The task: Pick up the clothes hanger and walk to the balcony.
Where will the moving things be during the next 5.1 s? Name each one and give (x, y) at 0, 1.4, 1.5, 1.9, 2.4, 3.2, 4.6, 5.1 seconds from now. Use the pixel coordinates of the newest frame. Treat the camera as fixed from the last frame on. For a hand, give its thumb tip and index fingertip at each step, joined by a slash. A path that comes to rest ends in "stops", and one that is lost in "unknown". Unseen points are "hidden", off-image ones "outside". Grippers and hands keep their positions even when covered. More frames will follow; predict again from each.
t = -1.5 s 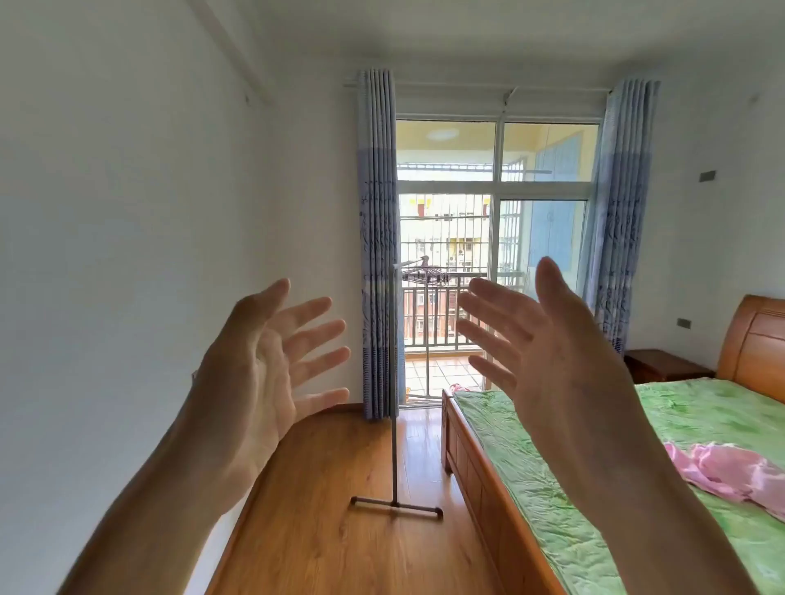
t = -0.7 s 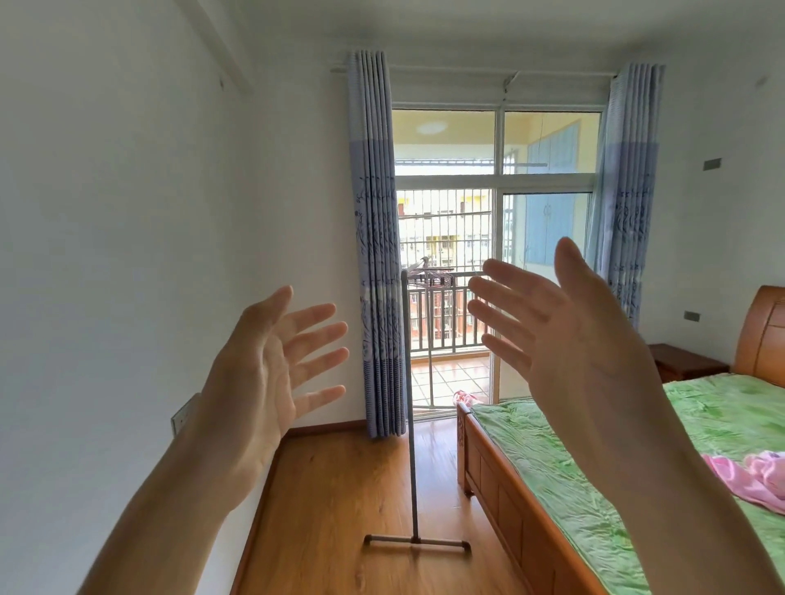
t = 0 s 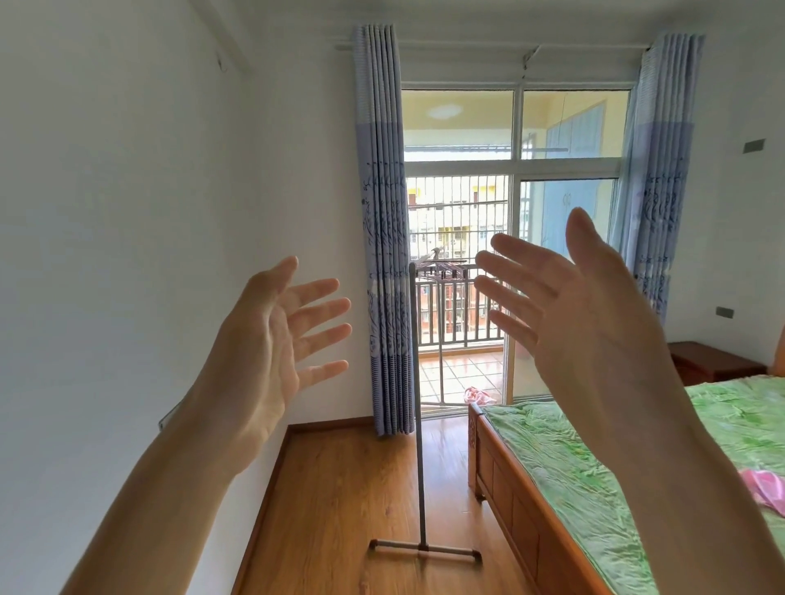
left hand: (293, 273)/(344, 277) (366, 250)/(382, 257) (367, 250)/(383, 257) (382, 254)/(393, 261) (380, 249)/(392, 255) (341, 252)/(355, 257) (388, 256)/(399, 262) (404, 268)/(414, 275)
right hand: (588, 234)/(490, 234) (439, 241)/(421, 245) (437, 240)/(420, 244) (435, 245)/(423, 249) (420, 241)/(411, 245) (372, 245)/(372, 248) (383, 252)/(400, 255) unknown

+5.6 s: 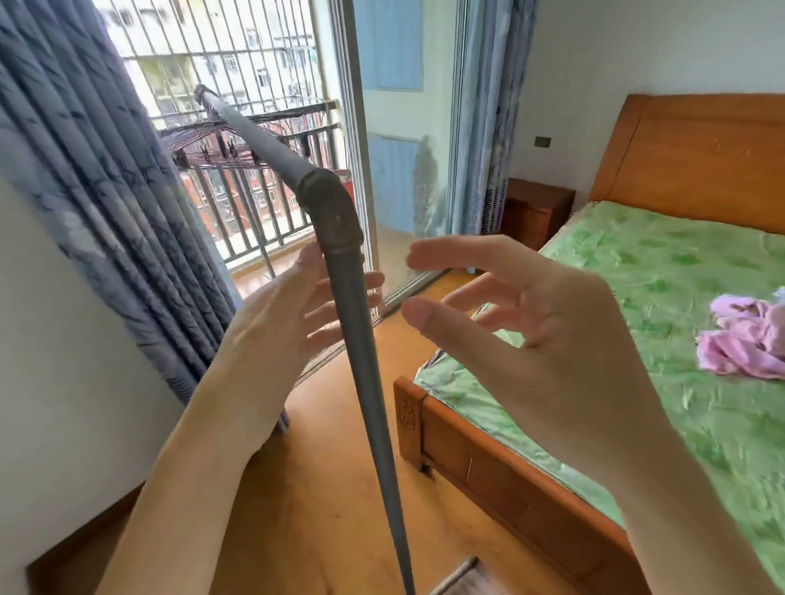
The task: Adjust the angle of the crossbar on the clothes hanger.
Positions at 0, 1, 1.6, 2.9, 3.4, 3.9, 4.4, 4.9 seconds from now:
gray metal clothes rack: (357, 331) (315, 316) (328, 335) (339, 327) (319, 285) (312, 247) (333, 243) (334, 268)
left hand: (325, 250)/(365, 258) (307, 259)/(305, 241) (324, 278)/(320, 263) (315, 258)/(313, 240) (294, 224)/(295, 205) (275, 193)/(284, 176) (305, 188)/(308, 176) (297, 212)/(298, 209)
right hand: (405, 311)/(403, 253) (271, 224)/(296, 210) (288, 247)/(307, 226) (290, 223)/(299, 211) (281, 196)/(283, 185) (277, 161)/(275, 152) (301, 161)/(300, 150) (297, 183)/(299, 177)

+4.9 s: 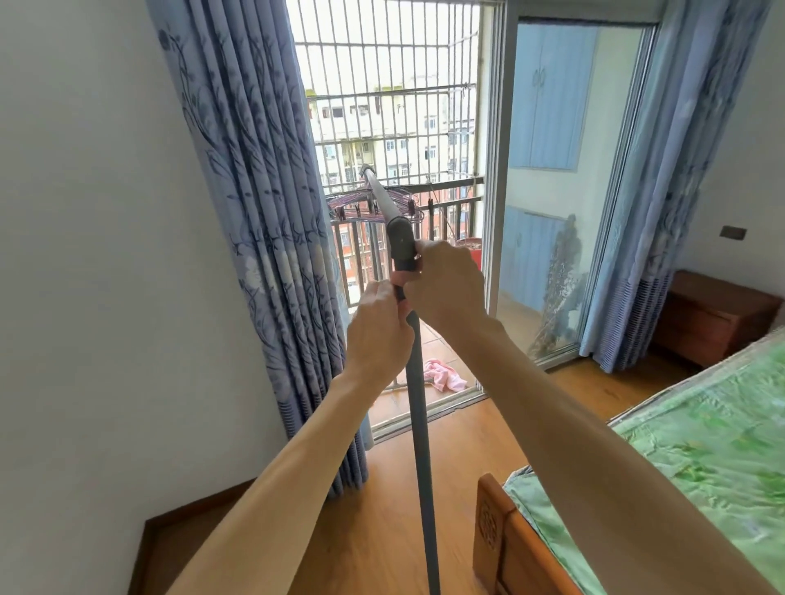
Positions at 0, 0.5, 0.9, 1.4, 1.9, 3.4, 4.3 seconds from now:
gray metal clothes rack: (415, 362) (339, 361) (306, 355) (283, 352) (280, 334) (301, 268) (283, 279)
left hand: (396, 299)/(399, 296) (318, 309)/(327, 297) (292, 298)/(300, 290) (272, 298)/(282, 285) (276, 284)/(281, 278) (302, 242)/(303, 236) (296, 310)/(299, 300)
right hand: (401, 274)/(405, 269) (319, 279)/(329, 277) (291, 273)/(300, 268) (264, 272)/(277, 264) (268, 264)/(277, 256) (290, 225)/(301, 221) (268, 234)/(279, 231)

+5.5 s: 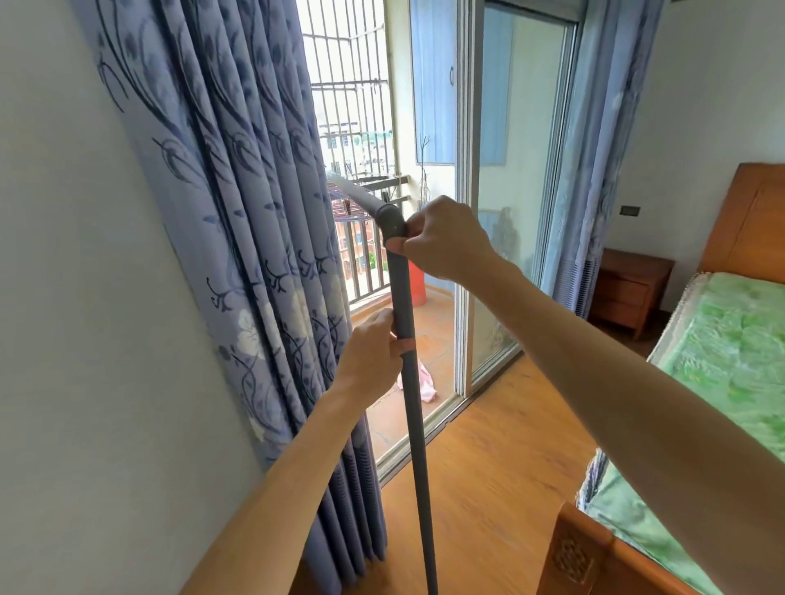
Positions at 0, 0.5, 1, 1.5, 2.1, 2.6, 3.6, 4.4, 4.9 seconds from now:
gray metal clothes rack: (404, 325) (394, 292) (390, 255) (380, 226) (379, 241) (390, 252) (478, 235) (486, 229) (485, 218)
left hand: (406, 337)/(406, 328) (396, 301)/(396, 294) (391, 266)/(392, 260) (384, 246)/(384, 240) (382, 256)/(381, 253) (392, 268)/(391, 260) (477, 248)/(475, 241) (483, 245)/(481, 236) (483, 234)/(482, 227)
right hand: (393, 241)/(410, 255) (384, 216)/(396, 232) (380, 197)/(387, 206) (370, 174)/(380, 178) (368, 184)/(375, 191) (381, 199)/(388, 207) (475, 185)/(473, 183) (484, 179)/(481, 181) (483, 173)/(481, 174)

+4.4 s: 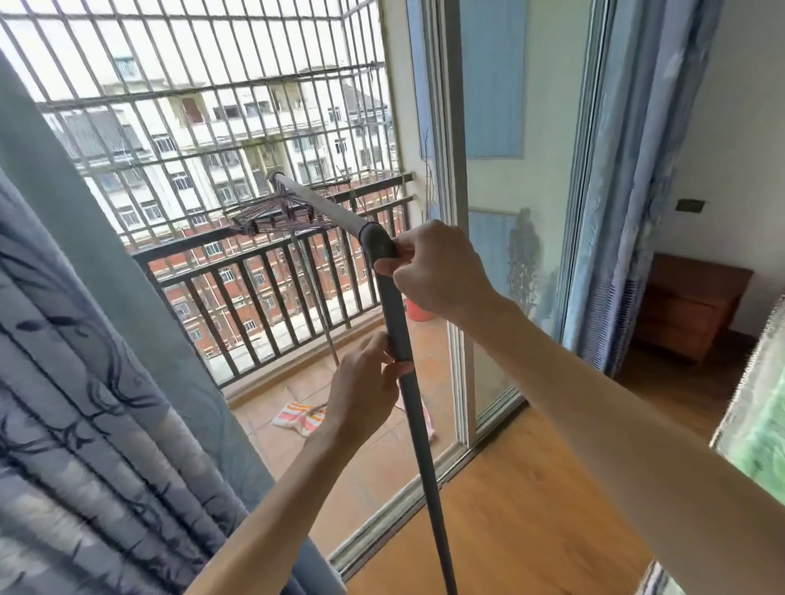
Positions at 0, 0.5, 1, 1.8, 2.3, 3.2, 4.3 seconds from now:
gray metal clothes rack: (399, 343) (414, 307) (383, 282) (402, 255) (438, 246) (457, 232) (438, 233)
left hand: (402, 362)/(401, 345) (418, 327)/(416, 313) (387, 300)/(385, 291) (408, 273)/(404, 268) (444, 267)/(437, 265) (461, 261)/(459, 256) (434, 255)/(436, 246)
right hand: (381, 260)/(384, 257) (399, 235)/(400, 232) (369, 220)/(372, 222) (389, 199)/(391, 197) (433, 197)/(430, 195) (451, 194)/(446, 188) (425, 188)/(420, 186)

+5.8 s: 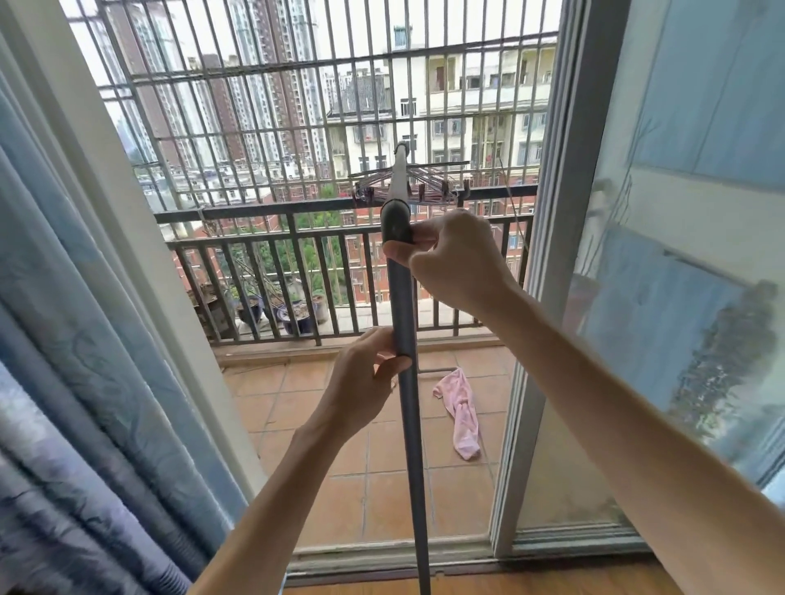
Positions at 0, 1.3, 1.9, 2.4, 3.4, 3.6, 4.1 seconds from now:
gray metal clothes rack: (404, 331) (405, 296) (404, 276) (402, 270) (393, 285) stops
left hand: (401, 360)/(413, 343) (398, 308)/(409, 293) (399, 287)/(404, 275) (400, 279)/(404, 269) (307, 261)/(325, 267) (297, 251)/(320, 255) (332, 232)/(352, 239)
right hand: (387, 245)/(393, 239) (392, 209)/(397, 210) (394, 197)/(404, 200) (392, 191)/(405, 198) (366, 208)/(370, 219) (350, 211)/(363, 220) (396, 212)/(389, 225)

